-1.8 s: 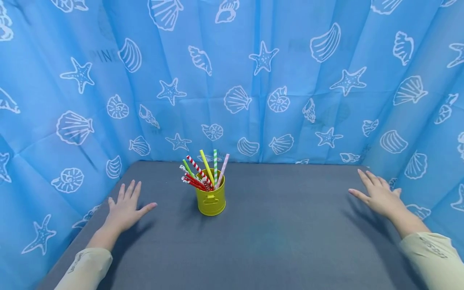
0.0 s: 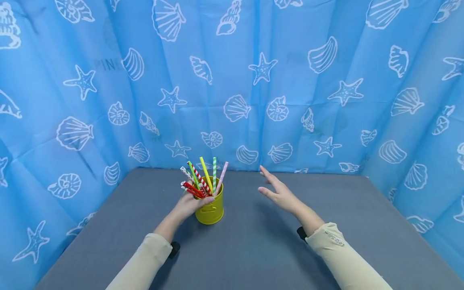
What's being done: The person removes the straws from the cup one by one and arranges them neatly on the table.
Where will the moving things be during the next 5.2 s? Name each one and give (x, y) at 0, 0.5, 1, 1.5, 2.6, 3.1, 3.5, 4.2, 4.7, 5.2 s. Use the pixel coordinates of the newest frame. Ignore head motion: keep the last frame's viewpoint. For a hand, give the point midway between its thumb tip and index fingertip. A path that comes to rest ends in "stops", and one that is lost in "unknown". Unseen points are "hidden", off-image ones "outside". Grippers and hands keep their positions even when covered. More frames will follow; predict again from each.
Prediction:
pale pink straw: (220, 184) (220, 184) (219, 182) (220, 182) (247, 161) (248, 170) (247, 179) (242, 190) (242, 193) (238, 191)
right hand: (264, 177) (238, 170) (228, 169) (227, 171) (262, 144) (260, 148) (253, 158) (246, 173) (245, 177) (242, 180)

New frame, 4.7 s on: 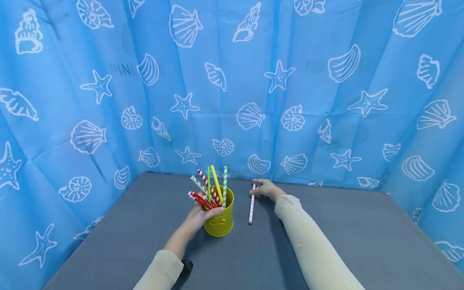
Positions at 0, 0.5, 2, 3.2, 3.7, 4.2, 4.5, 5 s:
green and white striped straw: (225, 190) (225, 190) (225, 190) (225, 190) (224, 190) (224, 191) (229, 186) (237, 179)
right hand: (256, 187) (253, 190) (255, 193) (236, 175) (227, 177) (230, 176) (237, 170) (248, 159)

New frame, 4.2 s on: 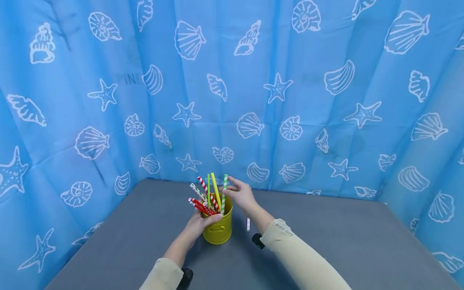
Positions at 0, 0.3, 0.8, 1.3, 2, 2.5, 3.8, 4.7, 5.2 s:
green and white striped straw: (223, 197) (229, 193) (236, 185) (246, 177) (255, 188) (257, 199) (256, 210) stops
right hand: (229, 182) (237, 177) (248, 166) (261, 154) (266, 165) (265, 178) (262, 194) (264, 201) (263, 205)

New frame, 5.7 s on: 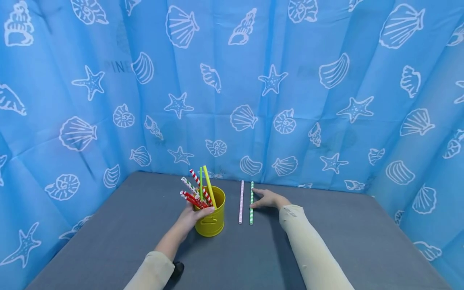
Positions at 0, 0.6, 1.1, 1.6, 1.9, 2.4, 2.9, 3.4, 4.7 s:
yellow straw: (210, 190) (210, 190) (210, 190) (210, 190) (210, 190) (210, 189) (214, 188) (219, 188) (244, 174)
right hand: (256, 197) (256, 195) (256, 184) (230, 177) (216, 180) (211, 182) (216, 181) (222, 179) (260, 156)

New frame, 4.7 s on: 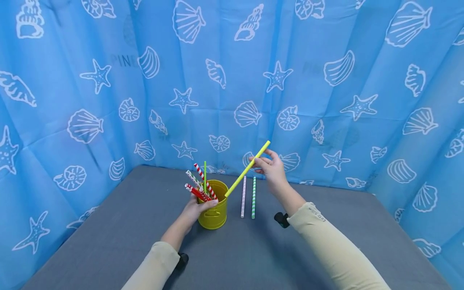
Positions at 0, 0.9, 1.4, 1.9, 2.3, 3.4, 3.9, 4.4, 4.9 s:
yellow straw: (247, 169) (267, 181) (269, 190) (267, 194) stops
right hand: (263, 152) (272, 163) (272, 172) (272, 178) (269, 181) (265, 187) (268, 193) stops

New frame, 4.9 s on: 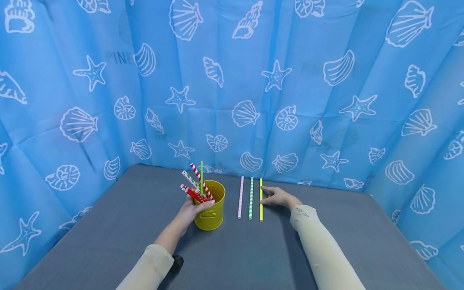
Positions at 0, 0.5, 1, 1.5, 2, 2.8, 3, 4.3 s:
right hand: (265, 194) (267, 193) (267, 194) (261, 183) (233, 176) (207, 180) (205, 180) (208, 178)

